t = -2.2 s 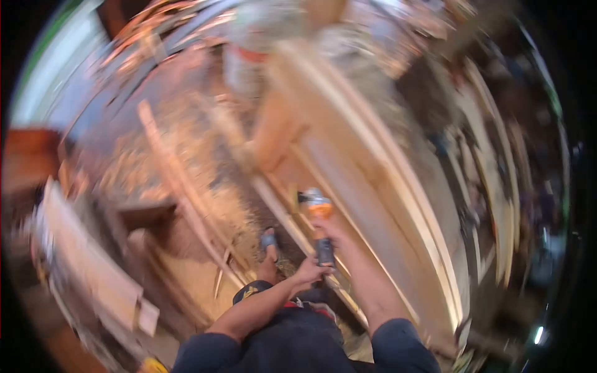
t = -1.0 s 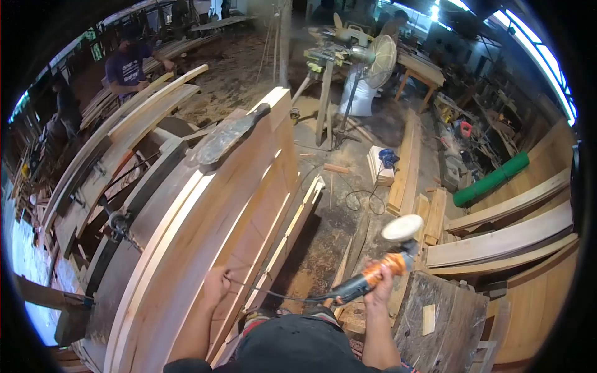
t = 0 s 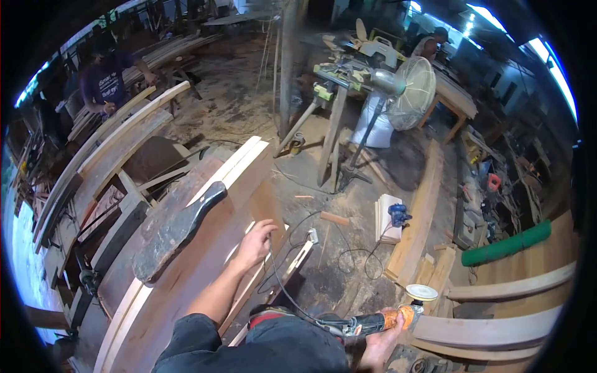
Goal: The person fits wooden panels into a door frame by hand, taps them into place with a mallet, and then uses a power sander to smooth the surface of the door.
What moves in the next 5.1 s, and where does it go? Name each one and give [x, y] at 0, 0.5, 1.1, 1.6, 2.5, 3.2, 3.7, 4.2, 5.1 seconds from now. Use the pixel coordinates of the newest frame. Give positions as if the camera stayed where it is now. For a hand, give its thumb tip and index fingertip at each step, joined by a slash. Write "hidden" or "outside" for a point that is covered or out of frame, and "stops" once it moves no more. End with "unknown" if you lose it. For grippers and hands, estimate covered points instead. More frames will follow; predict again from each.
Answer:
orange and black disc sander: [394, 318] [391, 188] [326, 114] [246, 121] [203, 172] hidden hidden hidden hidden
black sander power cord: [287, 294] [322, 225] [349, 163] [286, 135] [245, 175] hidden hidden hidden hidden
left hand: [264, 239]/[277, 230] [387, 210]/[382, 203] [335, 131]/[323, 132] [253, 124]/[247, 134] [208, 174]/[211, 187] [202, 164]/[204, 171] [193, 151]/[193, 156] [201, 97]/[197, 100] outside
right hand: [402, 313]/[395, 309] [387, 195]/[381, 192] [380, 188]/[376, 187] [329, 117]/[326, 118] [293, 58]/[292, 59] [294, 26]/[296, 24] stops

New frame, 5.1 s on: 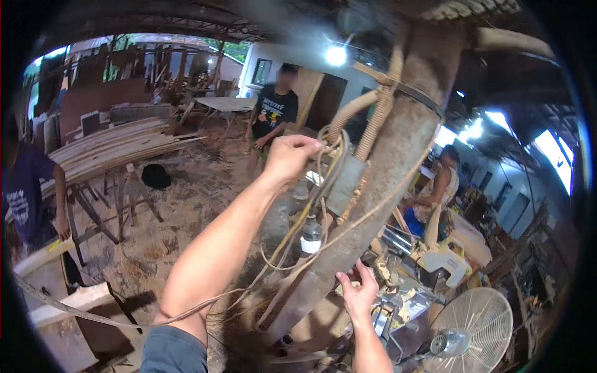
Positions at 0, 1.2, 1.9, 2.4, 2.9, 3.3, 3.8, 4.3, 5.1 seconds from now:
left hand: [320, 146]/[320, 146] [296, 143]/[300, 140] [296, 152]/[296, 144] [264, 369]/[260, 372] outside outside unknown
right hand: [339, 275]/[357, 260] [354, 278]/[367, 262] [496, 272]/[505, 271] outside outside outside [327, 363]/[313, 358] unknown

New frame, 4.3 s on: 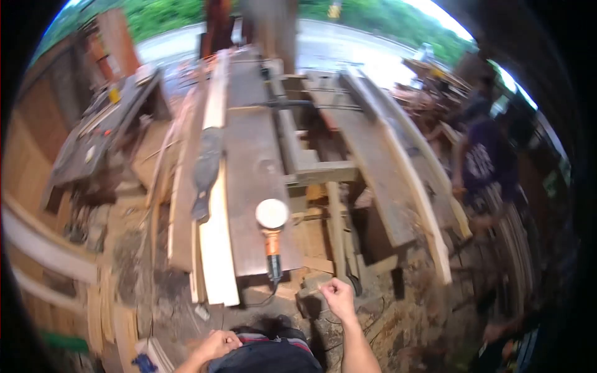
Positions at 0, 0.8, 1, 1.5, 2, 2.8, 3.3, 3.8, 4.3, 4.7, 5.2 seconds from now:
orange and black disc sander: [272, 242] [258, 242] [244, 247] [208, 256] [177, 263] [167, 236] [98, 298] [57, 301] [33, 293] [51, 280] [72, 270]
black sander power cord: [261, 302] hidden hidden hidden hidden hidden hidden [72, 265] [83, 262] [78, 259] [88, 269]
left hand: [242, 344]/[239, 343] [211, 370]/[206, 364] [177, 361]/[177, 360] [105, 320]/[111, 312] [91, 303]/[102, 297] [103, 226]/[110, 223] [83, 249]/[91, 260] [100, 258]/[103, 263] [111, 273]/[116, 264] [103, 268]/[110, 264] [126, 269]/[125, 268]
right hand: [321, 287]/[324, 288] [214, 272]/[224, 269] [156, 296]/[166, 292] [102, 278]/[112, 276] [102, 258]/[105, 253] [120, 198]/[127, 200] [87, 278]/[94, 283] [54, 306]/[59, 308] unknown

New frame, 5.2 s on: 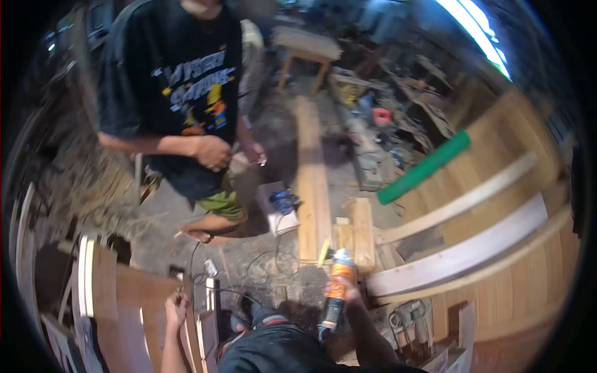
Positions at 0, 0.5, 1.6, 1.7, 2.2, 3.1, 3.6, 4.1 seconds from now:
orange and black disc sander: [338, 284] [233, 275] [223, 275] [224, 268] [234, 263] [233, 259] [157, 206] hidden
black sander power cord: [233, 293] [211, 303] [202, 296] [201, 274] [218, 273] [212, 267] [182, 286] outside
left hand: [187, 299]/[189, 301] [229, 321]/[229, 322] [197, 287]/[202, 292] [200, 278]/[200, 281] [203, 273]/[202, 273] [202, 270]/[202, 270] [211, 329]/[211, 329] outside
right hand: [339, 278]/[333, 277] [223, 276]/[223, 271] [220, 269]/[219, 273] [222, 264]/[222, 267] [234, 259]/[234, 262] [234, 253]/[232, 256] [153, 215]/[152, 203] unknown

